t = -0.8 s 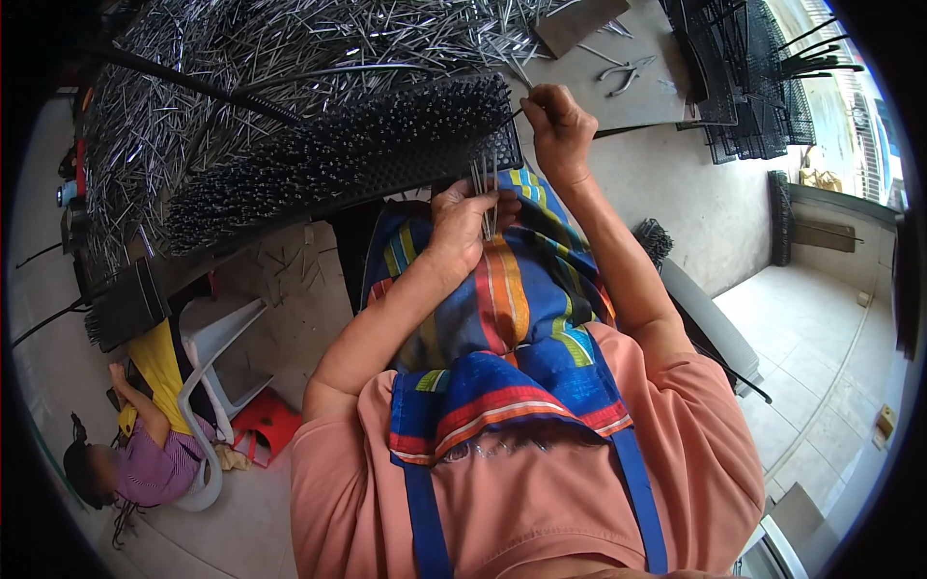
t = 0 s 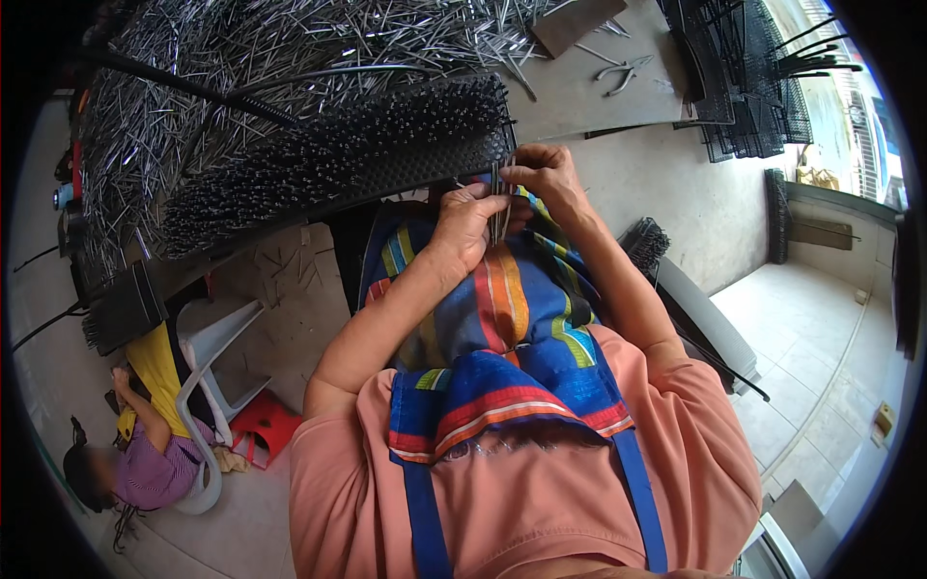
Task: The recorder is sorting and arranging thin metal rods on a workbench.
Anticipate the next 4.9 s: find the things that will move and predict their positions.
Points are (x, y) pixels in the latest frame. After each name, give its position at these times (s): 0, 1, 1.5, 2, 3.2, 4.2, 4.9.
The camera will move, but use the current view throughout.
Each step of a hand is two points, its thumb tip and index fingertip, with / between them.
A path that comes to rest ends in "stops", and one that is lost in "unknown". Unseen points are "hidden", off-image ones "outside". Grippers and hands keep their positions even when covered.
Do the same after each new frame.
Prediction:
left hand: (503, 194)/(512, 183) (486, 189)/(494, 183) (494, 189)/(503, 181) (489, 191)/(494, 183) (491, 191)/(494, 186) (199, 144)/(196, 126) (293, 8)/outside
right hand: (509, 164)/(509, 161) (511, 130)/(508, 116) (504, 151)/(506, 146) (535, 108)/(539, 105) (526, 128)/(530, 122) (490, 204)/(488, 189) (485, 219)/(486, 213)

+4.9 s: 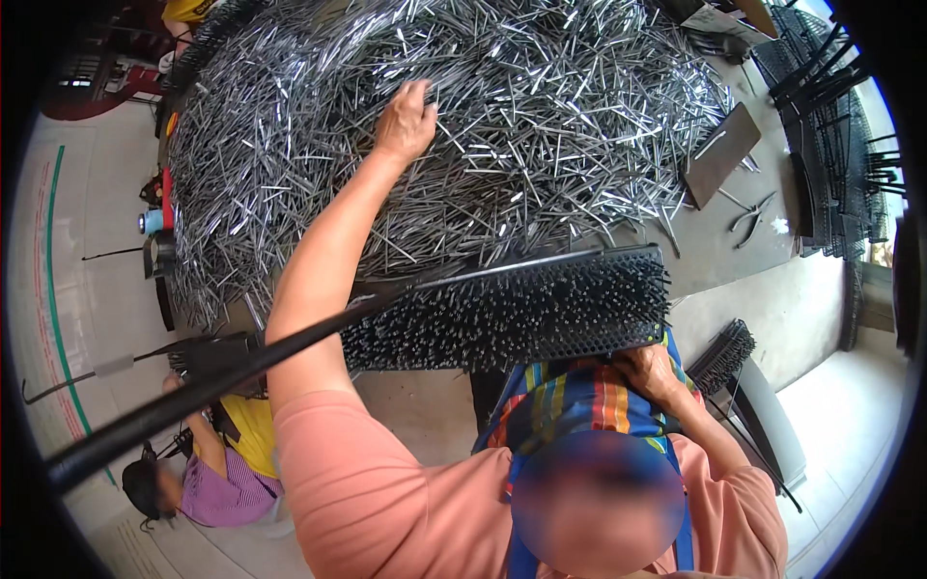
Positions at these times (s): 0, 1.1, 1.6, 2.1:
large bunch of thin metal rods: hidden (459, 83) (375, 111) (373, 71)
left hand: (432, 107)/(427, 81) (445, 100)/(441, 91) (358, 87)/(359, 90) (440, 56)/(413, 48)
right hand: (616, 366)/(617, 358) (617, 372)/(616, 363) (615, 302)/(611, 294) (469, 58)/(440, 70)

